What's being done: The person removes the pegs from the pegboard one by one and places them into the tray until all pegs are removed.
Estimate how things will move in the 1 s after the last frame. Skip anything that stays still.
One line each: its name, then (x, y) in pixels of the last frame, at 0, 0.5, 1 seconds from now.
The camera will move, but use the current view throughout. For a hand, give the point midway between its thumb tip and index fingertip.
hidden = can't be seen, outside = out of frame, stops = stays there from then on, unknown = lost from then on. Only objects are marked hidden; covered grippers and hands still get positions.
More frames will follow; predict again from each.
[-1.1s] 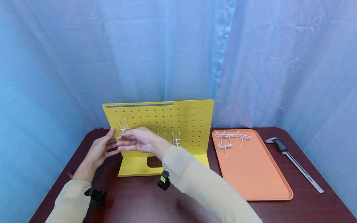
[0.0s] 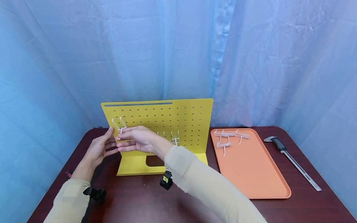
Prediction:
white double-prong peg hook: (122, 128) (129, 127) (147, 120)
right hand: (122, 134) (130, 133) (146, 127)

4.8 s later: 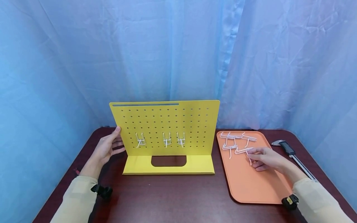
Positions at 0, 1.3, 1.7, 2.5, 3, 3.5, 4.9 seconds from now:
right hand: (249, 154) (221, 139) (200, 141) (183, 143) (181, 143) (181, 143) (185, 140)

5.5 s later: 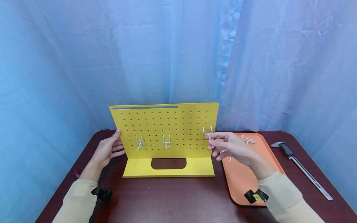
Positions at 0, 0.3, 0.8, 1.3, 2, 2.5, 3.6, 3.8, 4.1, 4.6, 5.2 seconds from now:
white double-prong peg hook: (209, 134) (225, 134) (257, 135) (264, 144) (261, 149) (259, 148) (258, 149) stops
right hand: (210, 140) (226, 139) (256, 140) (262, 148) (259, 153) (258, 153) (262, 153) (263, 154) (263, 154) (257, 149) (237, 144)

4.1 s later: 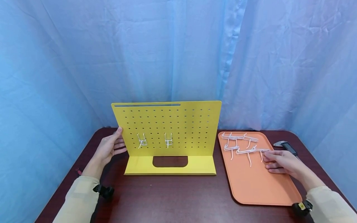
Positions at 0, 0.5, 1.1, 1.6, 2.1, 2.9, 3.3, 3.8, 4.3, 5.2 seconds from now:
right hand: (266, 153) (260, 149) (240, 144) (217, 146) (195, 148) (171, 145) (168, 145) (168, 144) (168, 143) (174, 143)

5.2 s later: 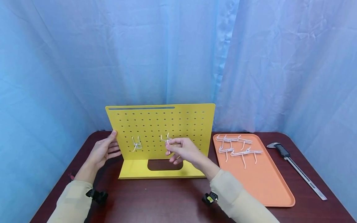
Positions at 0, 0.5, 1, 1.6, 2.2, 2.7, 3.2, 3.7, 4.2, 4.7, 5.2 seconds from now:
white double-prong peg hook: (167, 140) (190, 131) (215, 129) (230, 142) (236, 157) (236, 161) (236, 162) stops
right hand: (169, 146) (191, 137) (215, 135) (231, 148) (237, 162) (237, 167) (236, 168) (238, 167) (242, 167) (237, 156) (215, 145)

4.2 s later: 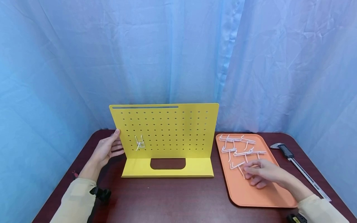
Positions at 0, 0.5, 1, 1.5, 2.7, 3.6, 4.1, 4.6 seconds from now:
right hand: (245, 167) (240, 157) (218, 144) (193, 141) (144, 147) (138, 146) stops

